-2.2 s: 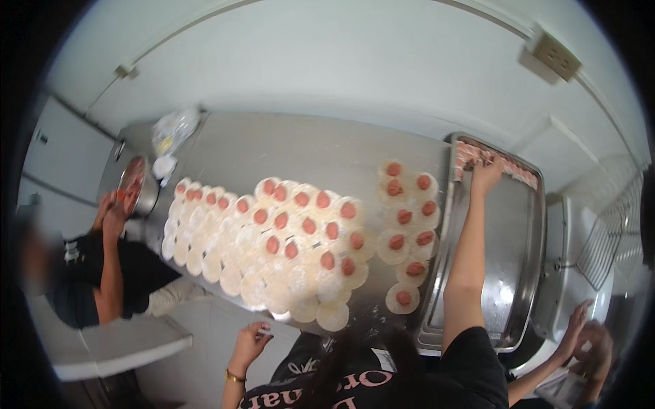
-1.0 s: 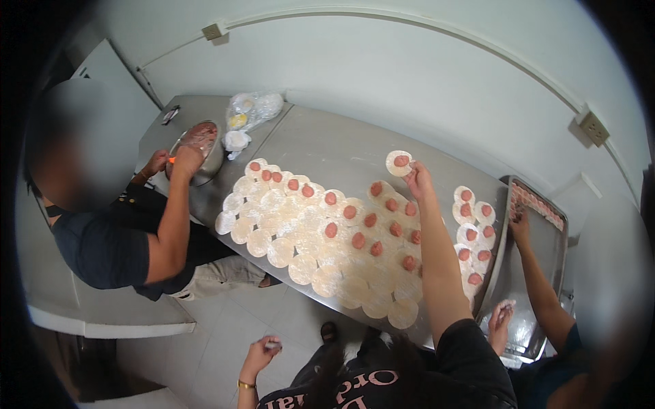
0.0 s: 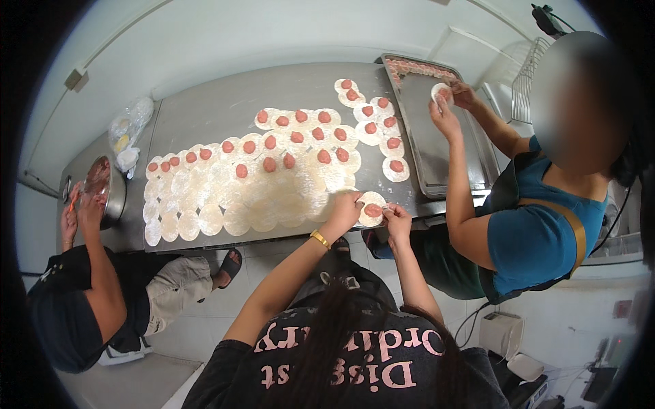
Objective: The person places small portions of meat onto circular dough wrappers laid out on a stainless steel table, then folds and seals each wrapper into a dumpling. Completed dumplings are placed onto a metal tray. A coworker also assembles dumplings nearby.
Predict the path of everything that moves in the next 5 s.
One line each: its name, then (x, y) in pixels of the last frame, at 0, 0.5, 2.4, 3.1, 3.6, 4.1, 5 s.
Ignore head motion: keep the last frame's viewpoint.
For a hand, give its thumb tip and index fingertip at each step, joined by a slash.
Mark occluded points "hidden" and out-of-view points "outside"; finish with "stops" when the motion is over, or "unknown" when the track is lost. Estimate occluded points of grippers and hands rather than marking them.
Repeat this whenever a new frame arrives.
meat-filled dumpling wrapper: (372, 210) (377, 209) (388, 211) (387, 206) (389, 207) (388, 207) (389, 200)
left hand: (361, 203)/(362, 197) (369, 210)/(371, 202) (383, 219)/(378, 209) (381, 217)/(377, 208) (382, 216)/(379, 205) (378, 215)/(378, 205) (354, 213)/(351, 203)

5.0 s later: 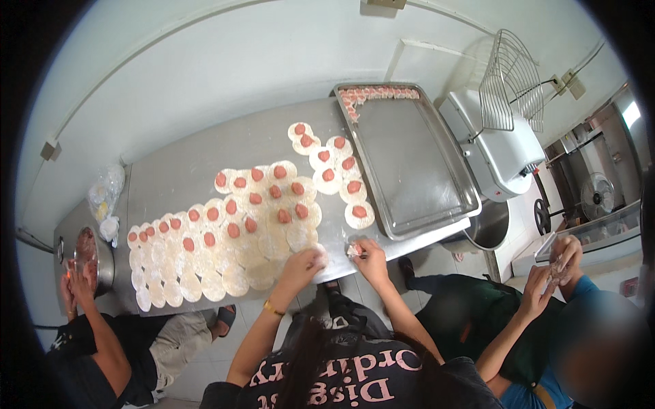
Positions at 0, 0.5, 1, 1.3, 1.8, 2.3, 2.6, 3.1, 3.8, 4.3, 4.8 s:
meat-filled dumpling wrapper: (353, 251) (384, 115) (370, 103) (367, 104) (368, 98) stops
meat-filled dumpling wrapper: (223, 180) (223, 180) (223, 180) (223, 180) (223, 180) (223, 180) (223, 180) (242, 171) (320, 264) (347, 258) (343, 256)
left hand: (322, 267)/(317, 257) (257, 325)/(250, 316) (268, 333)/(260, 324) (270, 334)/(261, 325) (275, 340)/(265, 332) (281, 364)/(268, 361) (295, 390)/(283, 390) (253, 305)/(257, 297) (310, 253)/(312, 247) (339, 254)/(339, 244) (339, 253)/(335, 247)
right hand: (355, 256)/(355, 241) (381, 122)/(386, 121) (366, 111)/(371, 109) (364, 110)/(370, 109) (375, 109)/(381, 105) (242, 167)/(237, 161) (235, 170)/(233, 169) (264, 155)/(256, 154) (340, 255)/(339, 249) (353, 258)/(352, 246) (354, 259)/(353, 248)

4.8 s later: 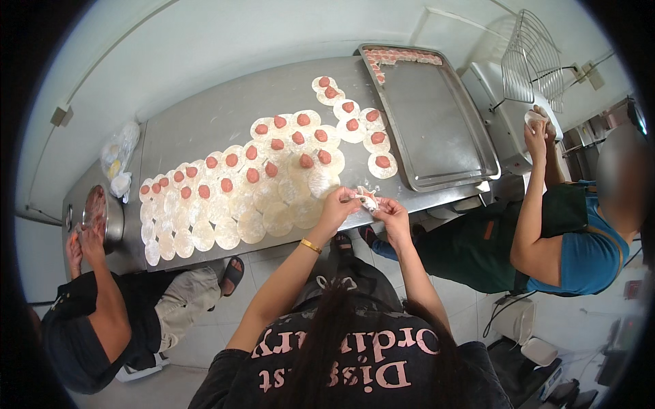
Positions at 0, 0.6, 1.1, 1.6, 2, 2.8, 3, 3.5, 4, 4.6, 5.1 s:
meat-filled dumpling wrapper: (366, 201) (378, 206) (375, 208) (377, 206) (378, 205) (382, 205) (383, 205) (382, 202) (384, 202) (383, 200) (391, 177)
left hand: (360, 202)/(357, 196) (369, 213)/(366, 205) (369, 219)/(367, 202) (372, 215)/(368, 203) (376, 215)/(369, 205) (375, 213)/(372, 201) (374, 214)/(372, 202) (377, 210)/(373, 200) (375, 211)/(376, 198) (374, 207)/(373, 198) (356, 202)/(356, 195)
right hand: (375, 210)/(374, 199) (382, 213)/(381, 197) (383, 212)/(383, 203) (381, 211)/(378, 200) (381, 214)/(379, 198) (384, 210)/(385, 194) (382, 214)/(382, 198) (383, 208)/(383, 194) (384, 212)/(383, 200) (383, 210)/(385, 192) (389, 189)/(391, 175)

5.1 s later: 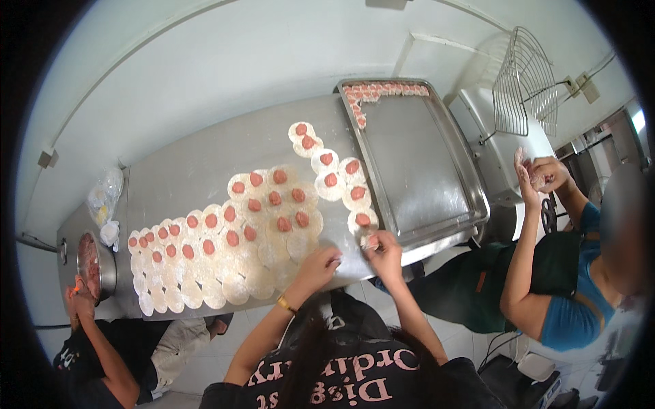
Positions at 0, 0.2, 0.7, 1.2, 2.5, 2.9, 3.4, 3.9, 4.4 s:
meat-filled dumpling wrapper: (369, 241) (401, 154) (383, 96) stops
meat-filled dumpling wrapper: (238, 187) (238, 187) (238, 187) (238, 187) (238, 187) (234, 179) (243, 218) (333, 268) (348, 268)
left hand: (337, 262)/(337, 255) (294, 265)/(292, 259) (257, 338)/(253, 331) (273, 327)/(268, 320) (272, 351)/(265, 344) (271, 377)/(263, 373) (240, 272)/(244, 261) (328, 256)/(332, 244) (338, 259)/(342, 246)
right hand: (370, 247)/(372, 233) (400, 160)/(403, 151) (384, 103)/(385, 98) (384, 107)/(386, 102) (266, 152)/(261, 147) (248, 166)/(247, 166) (275, 193)/(269, 190) (354, 261)/(353, 254) (362, 257)/(361, 250)

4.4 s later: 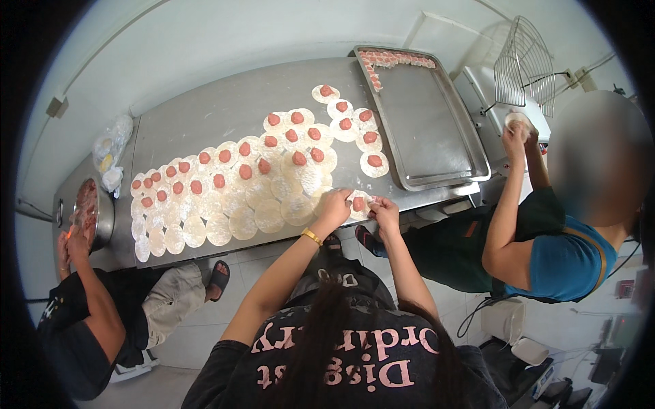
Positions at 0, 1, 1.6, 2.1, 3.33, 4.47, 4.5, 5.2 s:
meat-filled dumpling wrapper: (359, 204) (370, 196) (370, 197) (371, 201) (370, 200) (372, 200) (373, 199) (373, 193)
left hand: (348, 201)/(352, 189) (356, 198)/(356, 192) (362, 206)/(360, 197) (362, 211)/(359, 196) (363, 209)/(359, 198) (364, 207)/(365, 196) (365, 208)/(365, 197) (359, 202)/(358, 191)

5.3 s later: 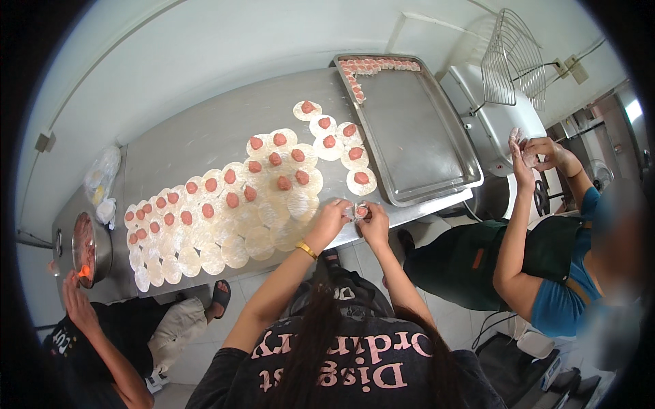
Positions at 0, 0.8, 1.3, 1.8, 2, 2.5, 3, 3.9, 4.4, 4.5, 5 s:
meat-filled dumpling wrapper: (361, 212) (354, 207) (401, 117) (385, 73) (383, 74) (383, 75) (384, 69) (384, 69) hidden hidden hidden
meat-filled dumpling wrapper: (257, 144) (257, 144) (257, 144) (257, 144) (257, 144) (257, 144) (253, 152) (328, 201) (354, 226) (354, 227) (352, 222)
left hand: (350, 219)/(350, 208) (345, 207)/(345, 197) (234, 217)/(228, 207) (227, 295)/(221, 291) (233, 282)/(227, 277) (239, 219)/(232, 214) (245, 166)/(239, 162) (313, 205)/(320, 188) (336, 222)/(339, 214) (338, 222)/(342, 213) (344, 223)/(344, 218)
right hand: (361, 220)/(364, 203) (359, 213)/(358, 199) (396, 122)/(401, 114) (386, 77)/(388, 74) (380, 78)/(383, 76) (382, 78)/(385, 76) (398, 109)/(403, 102) (346, 207)/(343, 205) (367, 230)/(366, 224) (366, 231)/(365, 225) (359, 228)/(359, 220)

